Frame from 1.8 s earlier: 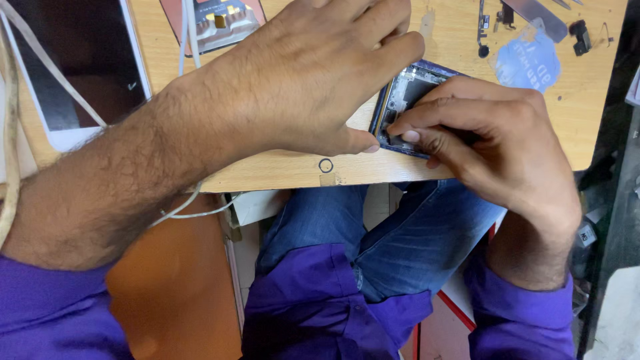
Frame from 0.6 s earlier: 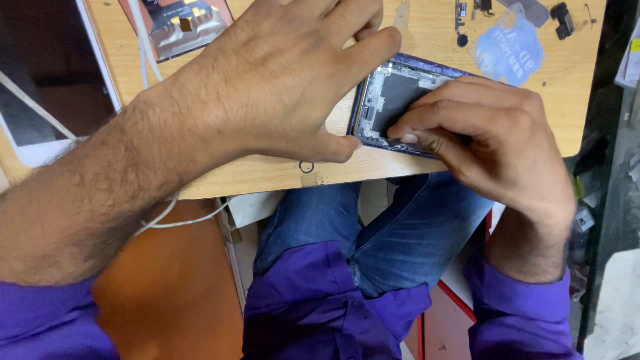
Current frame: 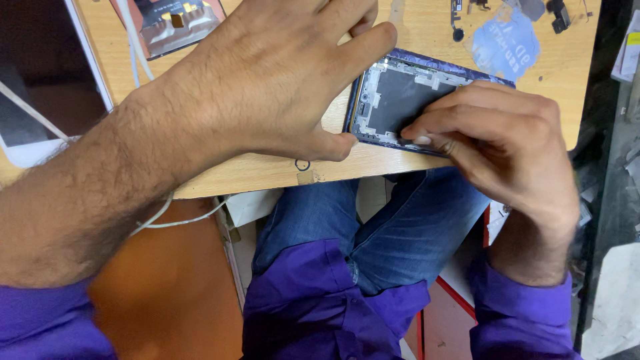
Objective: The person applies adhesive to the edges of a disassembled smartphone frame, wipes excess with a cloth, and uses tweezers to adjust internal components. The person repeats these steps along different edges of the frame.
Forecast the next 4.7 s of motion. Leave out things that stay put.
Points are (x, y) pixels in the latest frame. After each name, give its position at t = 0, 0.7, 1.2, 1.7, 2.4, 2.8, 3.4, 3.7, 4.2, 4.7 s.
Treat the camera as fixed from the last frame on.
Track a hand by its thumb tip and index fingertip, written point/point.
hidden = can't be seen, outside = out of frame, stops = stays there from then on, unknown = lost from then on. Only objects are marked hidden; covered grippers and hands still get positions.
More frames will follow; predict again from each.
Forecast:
disassembled smartphone frame: (420, 104) (424, 105) (436, 113) (431, 115) (440, 109) stops
small dark scraper blade: (406, 141) (409, 142) (501, 58) (499, 50) stops
small needle-tip adhesive bottle: hidden hidden hidden hidden (500, 165) (478, 161) (481, 162) (481, 160) (484, 160) (488, 162)
left hand: (337, 134)/(371, 39) (339, 131)/(373, 38) (342, 132)/(383, 36) (351, 142)/(384, 36) stops
right hand: (438, 134)/(413, 126) (431, 134)/(422, 127) (496, 62)/(504, 54) outside (489, 170)/(527, 155) (472, 161)/(492, 150) (475, 162)/(495, 154) (476, 163)/(497, 155) (476, 160)/(498, 154) (484, 164)/(505, 157)

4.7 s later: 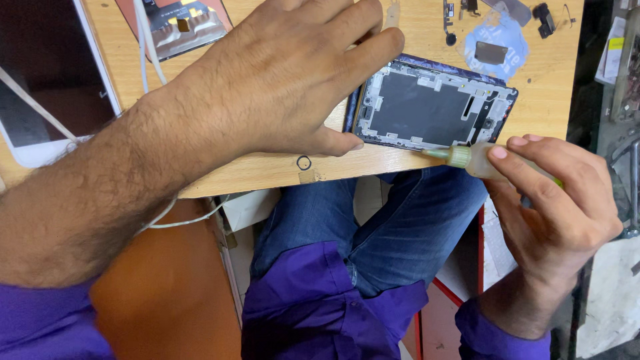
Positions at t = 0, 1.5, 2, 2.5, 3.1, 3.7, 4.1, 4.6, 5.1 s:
disassembled smartphone frame: (433, 108) (434, 108) (435, 106) (435, 105) (435, 105) (432, 106) (432, 108) (433, 114) (422, 118)
small needle-tip adhesive bottle: (485, 161) (513, 165) (536, 167) (546, 167) (554, 172) (567, 176) (571, 174) outside outside
left hand: (352, 140)/(383, 43) (345, 135)/(378, 45) (348, 134)/(374, 49) (345, 139)/(371, 45) (344, 141)/(367, 47) (346, 137)/(368, 47) (347, 140)/(368, 46) (341, 146)/(376, 43) (330, 147)/(355, 53)
right hand: (481, 163)/(501, 156) (503, 170)/(524, 161) (521, 171)/(544, 164) (531, 169)/(556, 165) (546, 177)/(567, 169) (560, 191)/(582, 173) (562, 184)/(588, 172) (617, 117)/outside outside

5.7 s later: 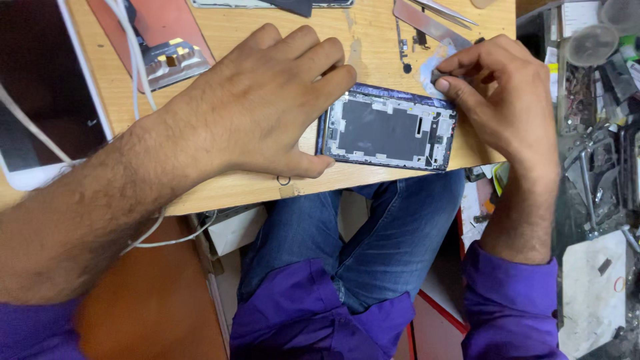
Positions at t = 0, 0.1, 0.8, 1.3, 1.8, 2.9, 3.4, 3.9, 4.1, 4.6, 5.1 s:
disassembled smartphone frame: (388, 131) (388, 131) (386, 125) (384, 125) (381, 128) (381, 136) (379, 135) (376, 132) (375, 142) (377, 139) (384, 136)
small dark scraper blade: (438, 77) (437, 79) (338, 151) (335, 152) (344, 158) (351, 165) (343, 165) (331, 166) (366, 174) (377, 170) (402, 169)
left hand: (314, 158)/(336, 77) (317, 157)/(340, 75) (318, 158)/(341, 77) (315, 156)/(343, 78) (320, 166)/(344, 82) (318, 168)/(340, 89) (316, 168)/(338, 89) (319, 167)/(335, 93) (312, 171)/(336, 94) (314, 163)/(333, 91) (333, 171)/(354, 90)
right hand: (440, 85)/(448, 65) (438, 81)/(448, 63) (352, 155)/(345, 140) (349, 154)/(343, 141) (366, 153)/(351, 146) (380, 163)/(367, 155) (370, 163)/(358, 155) (358, 163)/(350, 155) (381, 165)/(367, 156) (401, 166)/(389, 156) (416, 166)/(410, 157)

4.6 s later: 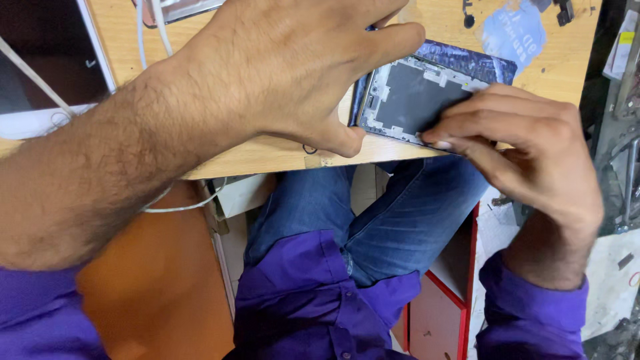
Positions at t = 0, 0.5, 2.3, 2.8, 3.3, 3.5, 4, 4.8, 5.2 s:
disassembled smartphone frame: (430, 106) (439, 103) hidden hidden (479, 58) (492, 62) (500, 70) (515, 68) (516, 61)
small dark scraper blade: (428, 143) (447, 146) (491, 137) (519, 136) (512, 118) (510, 102) (514, 87) (497, 83) (487, 83)
left hand: (347, 127)/(387, 37) (368, 139)/(414, 39) unknown
right hand: (447, 143)/(437, 129) (463, 145)/(458, 133) (505, 127)/(493, 115) (527, 131)/(533, 122) (520, 116)/(538, 114) (512, 106)/(531, 101) (519, 91)/(536, 86) (515, 70)/(523, 76) (502, 80)/(504, 87)

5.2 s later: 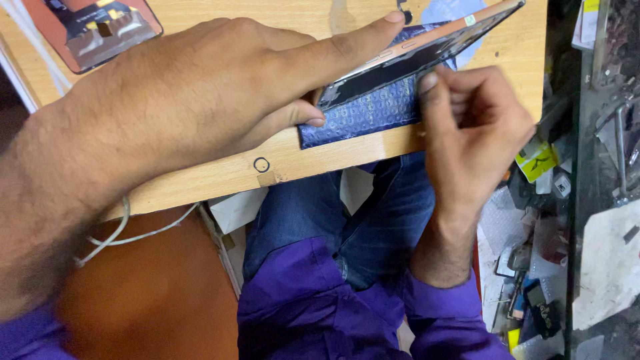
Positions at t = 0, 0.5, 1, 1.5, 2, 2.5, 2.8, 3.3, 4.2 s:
disassembled smartphone frame: (417, 56) (410, 57) (406, 51) (390, 51) (390, 50) (392, 50) (385, 49) (384, 50) (381, 44)
small dark scraper blade: (424, 76) (369, 100) (339, 107) (355, 96) (360, 94) (355, 97) (346, 98) (340, 103) (320, 113)
left hand: (325, 114)/(407, 18) (319, 130)/(403, 18) (317, 122)/(392, 17) (300, 117)/(390, 25) (300, 121)/(384, 26) (305, 116)/(391, 27) (309, 118)/(394, 20) (304, 118)/(381, 25) (308, 117)/(384, 19)
right hand: (437, 71)/(441, 78) (393, 97)/(398, 100) (355, 106)/(365, 109) (355, 107)/(366, 109) (360, 101)/(367, 101) (366, 99)/(374, 101) (350, 106)/(360, 109) (342, 105)/(351, 109) (333, 116)/(341, 114)

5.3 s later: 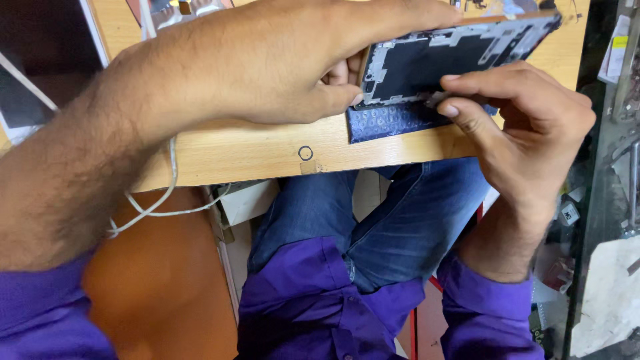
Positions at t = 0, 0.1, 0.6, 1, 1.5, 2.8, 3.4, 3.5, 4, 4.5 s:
disassembled smartphone frame: (452, 58) (447, 74) (432, 72) (423, 76) (419, 74) (433, 80) (430, 81) (430, 81) (434, 79) (432, 87)
small dark scraper blade: (436, 99) (434, 108) (402, 104) (384, 109) (383, 113) (422, 119) (464, 122) (459, 120) (542, 75) (535, 26)
left hand: (348, 81)/outside (344, 82)/(455, 15) (354, 134)/(413, 22) (347, 127)/(387, 25) (349, 127)/(385, 30) (350, 127)/(387, 33) unknown
right hand: (442, 100)/(453, 78) (435, 105)/(450, 82) (421, 106)/(408, 88) (407, 107)/(397, 94) (408, 113)/(388, 101) (447, 116)/(441, 108) (477, 114)/(472, 106) (468, 117)/(464, 106) (540, 77)/(555, 63) (548, 107)/(560, 99)

